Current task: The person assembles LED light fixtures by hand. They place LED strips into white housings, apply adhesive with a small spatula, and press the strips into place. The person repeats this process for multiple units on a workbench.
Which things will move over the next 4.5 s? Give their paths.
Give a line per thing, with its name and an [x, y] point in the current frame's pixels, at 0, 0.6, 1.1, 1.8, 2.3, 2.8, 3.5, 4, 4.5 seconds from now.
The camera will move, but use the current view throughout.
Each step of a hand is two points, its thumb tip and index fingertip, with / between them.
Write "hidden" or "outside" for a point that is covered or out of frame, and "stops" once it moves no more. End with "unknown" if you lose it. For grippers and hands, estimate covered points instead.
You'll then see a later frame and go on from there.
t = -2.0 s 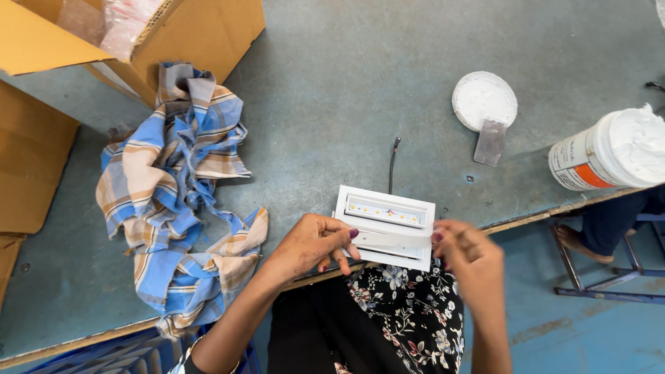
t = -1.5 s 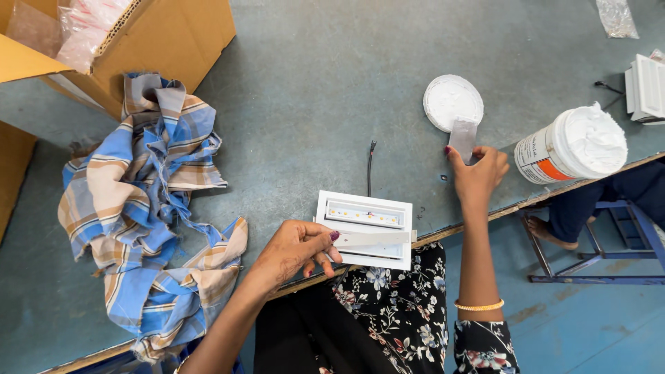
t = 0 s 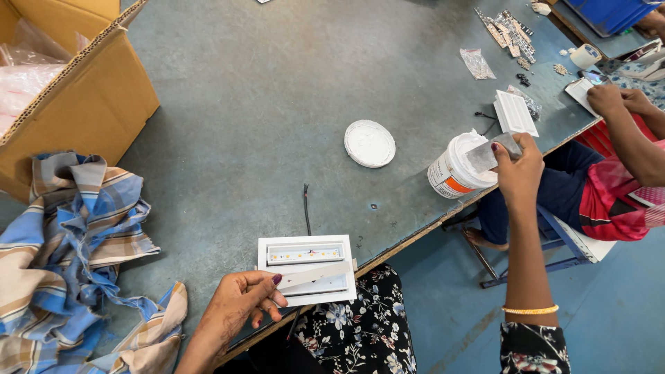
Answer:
small flat metal spatula: [492, 153] [501, 153] [506, 155] [479, 158] [486, 166] [517, 160] [448, 211] [346, 273] [337, 270]
left hand: [275, 279]/[284, 287] [274, 278]/[284, 286] [274, 278]/[284, 287] [276, 279]/[285, 287] [274, 279]/[283, 288] [274, 278]/[284, 286] [277, 279]/[289, 289] [280, 289]/[295, 298] [284, 293]/[299, 298]
right hand: [494, 144]/[505, 143] [504, 142]/[511, 141] [505, 148]/[519, 144] [478, 160]/[482, 148] [486, 166]/[485, 156] [522, 157]/[530, 146] [463, 220]/[454, 205] [375, 298]/[360, 280] [368, 295]/[344, 276]

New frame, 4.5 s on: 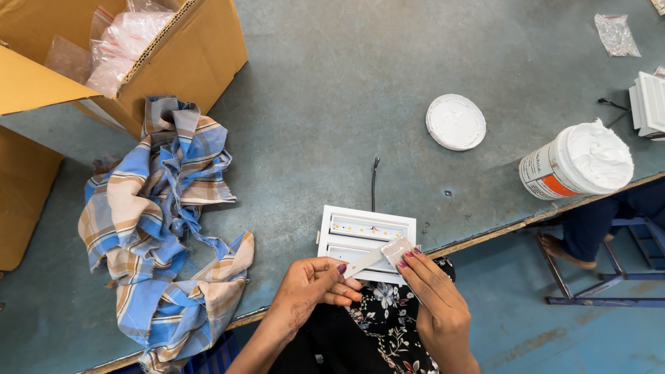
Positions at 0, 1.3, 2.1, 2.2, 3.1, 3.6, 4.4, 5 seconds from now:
small flat metal spatula: [400, 255] [398, 262] [409, 260] [410, 257] [380, 266] [380, 269] [380, 269] [376, 273]
left hand: [339, 264]/[352, 272] [346, 270]/[358, 274] [343, 268]/[354, 272] [344, 269]/[354, 274] [344, 271]/[360, 275] [344, 268]/[361, 274] [347, 271]/[365, 274] [350, 273]/[368, 271]
right hand: [426, 287]/[404, 262] [427, 295]/[403, 271] [438, 292]/[415, 269] [438, 287]/[416, 264] [412, 291]/[390, 274] [409, 301]/[387, 281] stops

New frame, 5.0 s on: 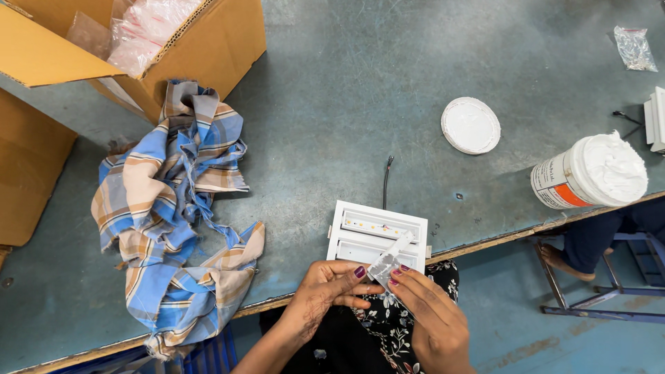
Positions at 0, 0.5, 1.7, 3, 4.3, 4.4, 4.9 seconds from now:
small flat metal spatula: [386, 271] [387, 276] [391, 276] [422, 244] [410, 263] [397, 259] [397, 262]
right hand: [417, 297]/[396, 278] [417, 306]/[397, 289] [424, 305]/[403, 289] [460, 277]/[437, 253] [441, 293]/[419, 270] [430, 289]/[408, 266] [430, 297]/[408, 273]

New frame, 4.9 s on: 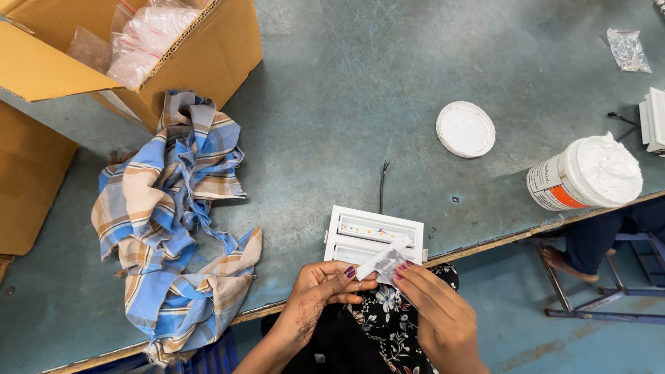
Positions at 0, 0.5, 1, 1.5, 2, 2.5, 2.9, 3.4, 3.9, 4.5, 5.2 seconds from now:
small flat metal spatula: [392, 267] [460, 210] [477, 146] [476, 158] stops
left hand: [347, 268]/[366, 272] [345, 267]/[357, 271] [336, 257]/[346, 259] [335, 255]/[342, 259] [335, 259]/[342, 257] [337, 262]/[340, 250] [337, 269]/[340, 256] [338, 268]/[341, 253] [338, 268]/[344, 256] [328, 268]/[346, 260] [332, 260]/[347, 258]
right hand: [425, 301]/[403, 277] [486, 238]/[473, 219] [475, 162]/[468, 138] [413, 272]/[408, 248] [410, 274]/[414, 263] [410, 283]/[409, 274] [408, 287]/[408, 277] [406, 280]/[405, 268] [406, 283]/[403, 273] [409, 280]/[400, 269] [403, 271]/[397, 269]

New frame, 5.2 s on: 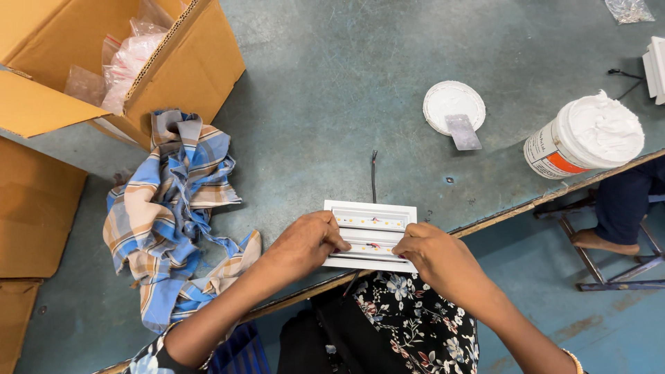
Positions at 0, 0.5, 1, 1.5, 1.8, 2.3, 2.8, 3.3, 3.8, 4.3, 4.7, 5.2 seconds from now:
white LED strip: [370, 248] [368, 250] [369, 251] [369, 252] [371, 253] [361, 247] [346, 245] [350, 244] [366, 251] [372, 244] [378, 220] [353, 227]
white light fixture housing: [370, 236] [370, 236] [370, 236] [370, 236] [370, 236] [370, 236] [370, 236] [370, 236] [370, 236] [378, 235] [384, 222] [367, 223]
left hand: [334, 250]/[347, 247] [340, 271]/[344, 257] [340, 268]/[347, 251] [356, 276]/[368, 255] [363, 273]/[371, 253] [357, 278]/[362, 256] [336, 261]/[349, 244] [339, 272]/[354, 247] [353, 274]/[363, 250] [360, 268]/[369, 248] [365, 239]/[371, 223] [341, 237]/[346, 222]
right hand: [403, 252]/[397, 252] [402, 252]/[395, 249] [403, 266]/[393, 255] [401, 266]/[392, 254] [408, 257]/[400, 242] [393, 255]/[365, 246] [362, 255]/[349, 249] [381, 258]/[367, 247] [388, 285]/[379, 276] [350, 271]/[341, 280] [362, 247]/[356, 245] [351, 251]/[351, 267]

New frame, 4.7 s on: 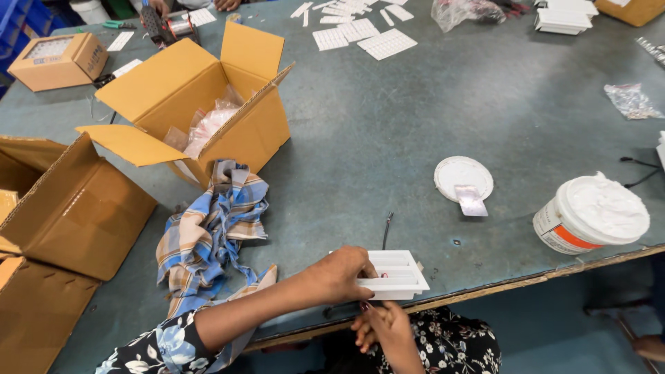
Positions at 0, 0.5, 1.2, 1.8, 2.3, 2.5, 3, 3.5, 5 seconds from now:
white LED strip: [381, 276] [360, 281] [349, 293] [365, 305] [366, 303] [367, 306] stops
white light fixture housing: [380, 273] [367, 274] [356, 279] [371, 282] [368, 273] [367, 274] [366, 276] [368, 282] [378, 292]
left hand: [367, 294]/[375, 279] [346, 289]/[352, 276] [340, 311]/[357, 292] [350, 328]/[363, 305] [342, 330]/[343, 301] [339, 328]/[340, 303] [338, 327]/[340, 302] [342, 310]/[356, 239] [320, 200]/[310, 182]
right hand: [365, 303]/[360, 301] [355, 306]/[353, 324] [353, 322]/[356, 330] [379, 340]/[374, 348] [413, 346]/[418, 328] [393, 336]/[396, 314] [394, 337]/[394, 316] [395, 310]/[405, 270] [372, 324]/[377, 272]

